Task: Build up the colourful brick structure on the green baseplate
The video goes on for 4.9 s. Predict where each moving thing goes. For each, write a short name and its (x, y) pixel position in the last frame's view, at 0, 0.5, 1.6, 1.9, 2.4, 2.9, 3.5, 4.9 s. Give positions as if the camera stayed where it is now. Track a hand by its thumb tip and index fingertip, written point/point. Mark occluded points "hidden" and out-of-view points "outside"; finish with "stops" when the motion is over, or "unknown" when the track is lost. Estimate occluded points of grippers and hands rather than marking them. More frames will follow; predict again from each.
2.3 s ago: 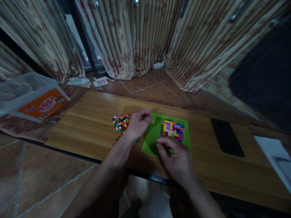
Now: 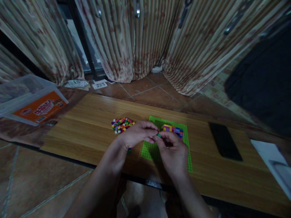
small green brick: (159, 135) (171, 133) (172, 143) (173, 143) (174, 142) (174, 142) (179, 139) (173, 137)
left hand: (161, 134)/(160, 133) (160, 134)/(161, 133) (160, 137)/(162, 136) (160, 138)/(162, 136) (161, 138)/(162, 138) (163, 141)/(165, 140) (163, 139)/(166, 138) (166, 139)/(167, 138)
right hand: (157, 137)/(156, 136) (173, 135)/(171, 130) (174, 143)/(174, 143) (175, 143)/(175, 144) (176, 142)/(175, 143) (176, 142)/(175, 143) (181, 139)/(180, 139) (176, 138)/(174, 138)

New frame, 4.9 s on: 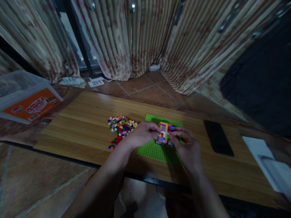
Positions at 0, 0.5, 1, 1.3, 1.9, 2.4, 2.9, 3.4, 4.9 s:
right hand: (171, 135)/(170, 135) (170, 135)/(170, 135) (171, 135)/(169, 135) (171, 136)/(169, 135) (170, 138)/(170, 135) (170, 138)/(170, 135) (168, 137)/(167, 134) (161, 140)/(158, 136) (169, 143)/(169, 142)

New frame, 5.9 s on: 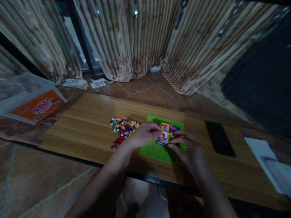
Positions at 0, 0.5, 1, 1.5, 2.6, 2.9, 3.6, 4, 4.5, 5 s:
small green brick: hidden hidden hidden hidden (133, 141) (148, 136) (158, 133) (163, 128) stops
left hand: (163, 135)/(164, 135) (145, 115)/(145, 114) (127, 106)/(127, 106) (129, 108)/(129, 107) (134, 110)/(133, 109) (137, 112)/(137, 112) (161, 133)/(161, 135) (164, 132)/(166, 130) (167, 135)/(167, 131) (167, 131)/(165, 130)
right hand: (170, 144)/(170, 144) (165, 143)/(162, 142) (132, 151)/(130, 155) (128, 150)/(126, 151) (137, 143)/(132, 141) (151, 137)/(149, 134) (163, 132)/(161, 128) (164, 130)/(165, 131) (167, 130)/(164, 130) (167, 130)/(164, 126)

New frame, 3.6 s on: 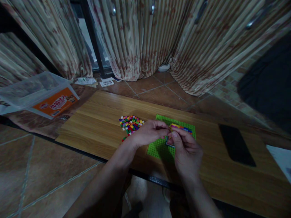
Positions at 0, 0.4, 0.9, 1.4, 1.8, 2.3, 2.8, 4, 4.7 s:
small green brick: (169, 134) (175, 129) (176, 131) (176, 129) (177, 130) (192, 141) (183, 142) (184, 143) (186, 140)
left hand: (172, 133)/(172, 136) (175, 133)/(177, 131) (179, 137)/(178, 133) (179, 132)/(177, 131) (179, 131)/(176, 131) (172, 128)/(171, 130) (173, 129)/(172, 131) (174, 132)/(173, 134) (174, 133)/(174, 135)
right hand: (174, 133)/(172, 129) (176, 131)/(176, 132) (179, 131)/(175, 131) (179, 131)/(176, 127) (177, 133)/(176, 128) (194, 144)/(192, 140) (183, 144)/(183, 142) (185, 143)/(185, 143) (188, 140)/(188, 140)

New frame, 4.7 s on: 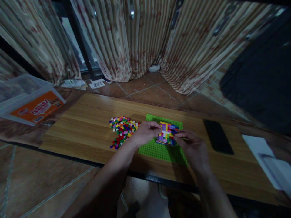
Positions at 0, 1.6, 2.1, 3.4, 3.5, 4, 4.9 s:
left hand: (162, 131)/(162, 133) (141, 113)/(141, 115) (142, 114)/(142, 116) (150, 118)/(149, 120) (150, 118)/(149, 120) (150, 118)/(150, 121) (155, 123)/(155, 125)
right hand: (175, 136)/(175, 137) (139, 139)/(132, 137) (139, 138)/(133, 136) (174, 142)/(172, 141) (174, 142)/(172, 141) (174, 141)/(174, 141) (175, 138)/(176, 139)

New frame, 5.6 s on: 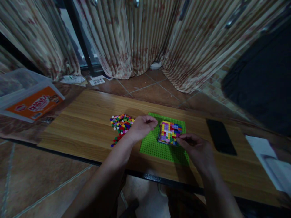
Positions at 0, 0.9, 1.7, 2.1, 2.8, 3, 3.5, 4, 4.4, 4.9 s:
small orange brick: hidden hidden hidden (141, 130) (145, 127) (154, 124) (165, 126) (167, 125) (181, 129) (176, 133)
left hand: (158, 123)/(159, 125) (166, 144)/(165, 129) (149, 125)/(154, 119) (139, 113)/(141, 110) (148, 120)/(151, 123) (154, 124)/(158, 125) (164, 129)/(167, 129) (166, 128)/(167, 128) (159, 122)/(159, 123) (160, 124)/(161, 125)
right hand: (177, 138)/(179, 138) (174, 143)/(178, 134) (164, 134)/(159, 131) (145, 133)/(140, 131) (147, 129)/(143, 126) (155, 128)/(155, 123) (166, 128)/(167, 121) (170, 128)/(170, 122) (184, 129)/(182, 128) (178, 133)/(176, 134)

